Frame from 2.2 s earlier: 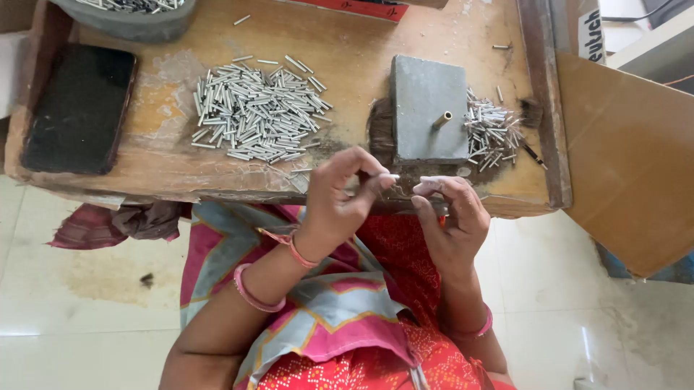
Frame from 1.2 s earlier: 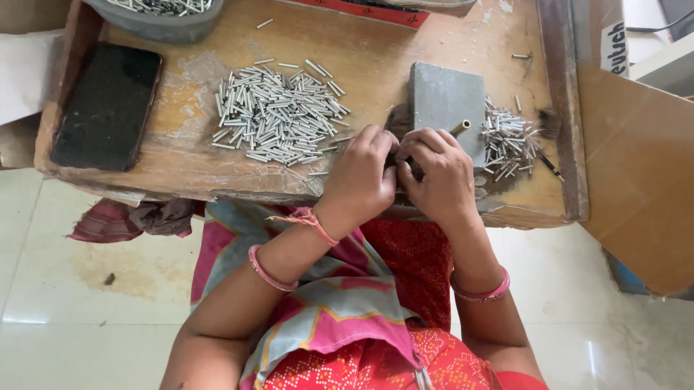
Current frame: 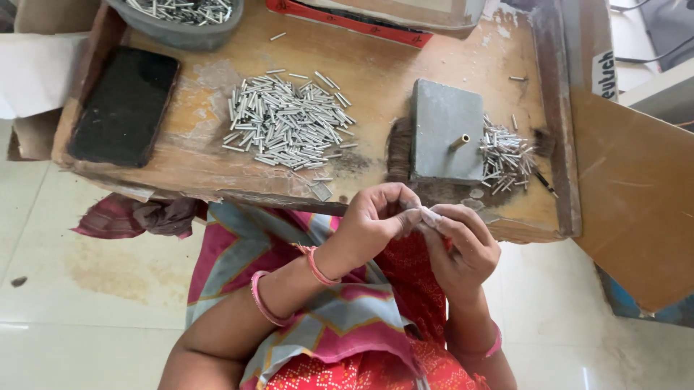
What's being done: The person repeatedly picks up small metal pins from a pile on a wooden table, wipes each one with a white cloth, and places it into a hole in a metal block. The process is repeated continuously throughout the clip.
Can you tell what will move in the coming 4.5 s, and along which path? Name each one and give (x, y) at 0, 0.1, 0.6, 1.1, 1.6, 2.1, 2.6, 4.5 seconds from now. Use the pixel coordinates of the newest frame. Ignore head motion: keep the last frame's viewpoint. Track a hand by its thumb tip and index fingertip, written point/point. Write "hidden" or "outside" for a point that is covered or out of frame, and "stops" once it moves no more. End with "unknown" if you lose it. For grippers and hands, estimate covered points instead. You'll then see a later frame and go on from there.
left hand: (419, 212)/(416, 215) (417, 213)/(414, 216) (372, 163)/(378, 144) (420, 210)/(439, 191) (423, 212)/(432, 206) (386, 192)/(392, 189) (405, 202)/(403, 205) (414, 223)/(416, 206)
right hand: (425, 224)/(435, 217) (423, 222)/(432, 218) (432, 208)/(436, 205) (443, 207)/(437, 207) (438, 220)/(447, 210) (434, 196)/(440, 190) (412, 213)/(422, 199) (465, 171)/(462, 166)

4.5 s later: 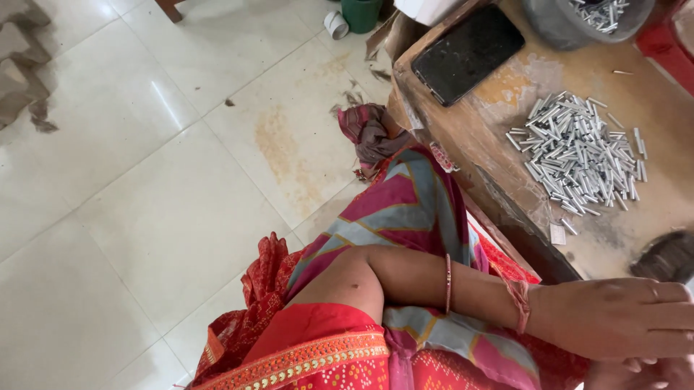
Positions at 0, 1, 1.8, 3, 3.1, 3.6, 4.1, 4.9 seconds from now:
small metal pin: hidden (666, 364) (653, 361) (674, 387) (671, 389) outside outside hidden
left hand: (652, 354)/(687, 346) (658, 364)/(664, 357) (637, 354)/(644, 349) (659, 380)/(655, 368) (660, 383)/(655, 371) outside/(664, 384) (690, 351)/(663, 350) outside
right hand: (690, 341)/(689, 333) (676, 385)/(693, 381) (653, 374)/(675, 379) outside outside outside outside (688, 314)/outside

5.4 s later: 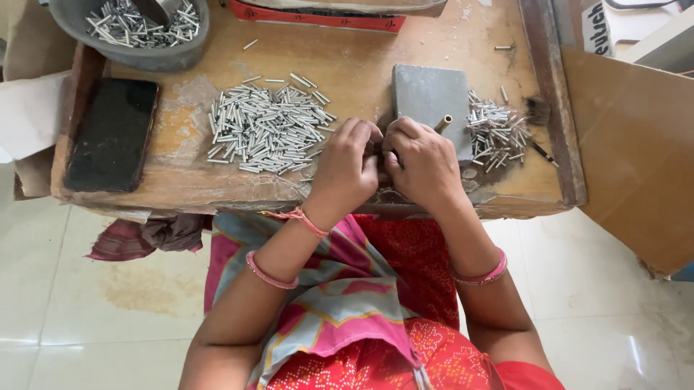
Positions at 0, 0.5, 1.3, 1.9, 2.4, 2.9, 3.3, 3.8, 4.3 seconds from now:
left hand: (366, 152)/(373, 137) (380, 161)/(380, 157) (391, 199)/(396, 191) (365, 174)/(358, 176) (357, 170)/(364, 162) (364, 154)/(374, 139) (411, 198)/(419, 187) (404, 218)/(416, 203) (415, 213)/(408, 208)
right hand: (389, 155)/(389, 147) (421, 152)/(421, 148) (408, 192)/(416, 188) (389, 181)/(392, 160) (407, 195)/(409, 189) (410, 184)/(413, 182) (433, 188)/(423, 187) (420, 217)/(419, 204) (438, 214)/(438, 207)

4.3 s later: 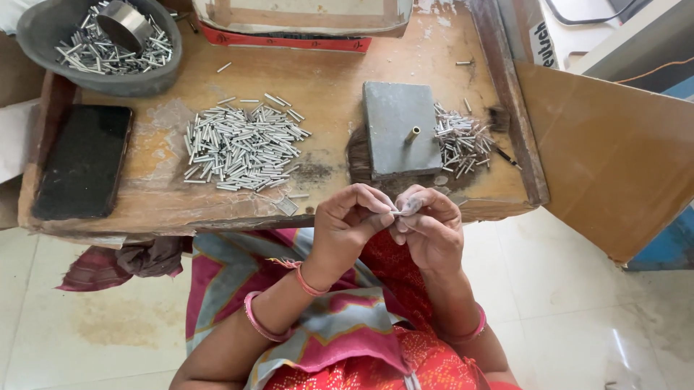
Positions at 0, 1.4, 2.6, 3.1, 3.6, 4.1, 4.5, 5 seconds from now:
small metal pin: (396, 213) (394, 216) (401, 220) (408, 222) (398, 211) (417, 167) (431, 134) (431, 134)
left hand: (391, 218)/(384, 213) (391, 221)/(383, 217) (394, 220)/(388, 221) (403, 223)/(387, 229) (397, 214)/(387, 217) (369, 151)/(365, 129) (352, 115)/(362, 117) (349, 161)/(353, 148)
right hand: (413, 217)/(413, 210) (411, 221)/(410, 214) (409, 221)/(413, 216) (409, 221)/(418, 218) (401, 220)/(404, 213) (443, 147)/(457, 137) (372, 162)/(371, 155) (367, 160)/(367, 154)

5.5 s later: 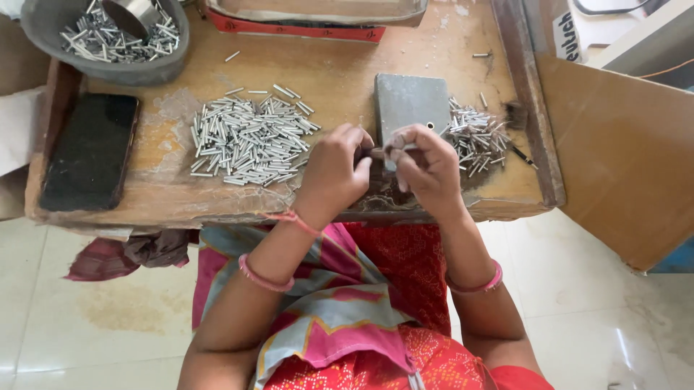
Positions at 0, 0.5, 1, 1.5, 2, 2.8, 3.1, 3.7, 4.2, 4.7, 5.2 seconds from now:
small metal pin: hidden hidden hidden hidden hidden (399, 221) (403, 223) (399, 219) (402, 223) (411, 230) (415, 234)
left hand: (368, 159)/(366, 148) (389, 197)/(385, 194) (358, 197)/(360, 185) (359, 185)/(363, 175) (392, 214)/(404, 202) (391, 225)/(395, 223) (398, 230)/(391, 223) (395, 226)/(387, 220) (396, 227)/(388, 223) (401, 230)/(396, 228) (413, 237)/(400, 237)
right hand: (396, 155)/(396, 148) (400, 216)/(398, 198) (397, 217)/(401, 210) (397, 203)/(400, 201) (412, 206)/(406, 204) (417, 228)/(422, 221) (420, 227)/(419, 220) (411, 227)/(413, 222) (412, 227)/(417, 214) (418, 230)/(424, 224) (420, 234)/(427, 231)

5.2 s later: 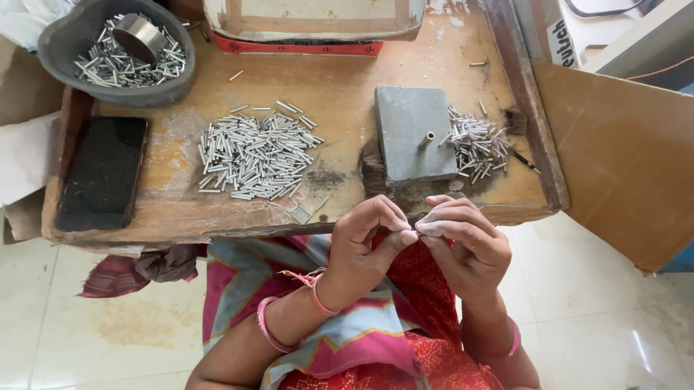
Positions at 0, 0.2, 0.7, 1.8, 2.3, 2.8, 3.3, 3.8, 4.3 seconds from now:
small metal pin: (416, 232) (413, 225) (415, 173) hidden hidden hidden hidden hidden hidden
left hand: (414, 235)/(401, 235) (414, 231)/(402, 231) (399, 193)/(390, 182) (354, 160)/(358, 144) (372, 170)/(367, 154) (389, 194)/(386, 194) (358, 210)/(357, 201) (370, 200)/(376, 188) (396, 222)/(405, 206)
right hand: (421, 232)/(428, 228) (418, 226)/(426, 225) (428, 174)/(431, 176) (376, 164)/(375, 157) (401, 157)/(398, 155) (390, 230)/(385, 217) (398, 223)/(405, 216) (400, 206)/(403, 204) (416, 207)/(413, 208)

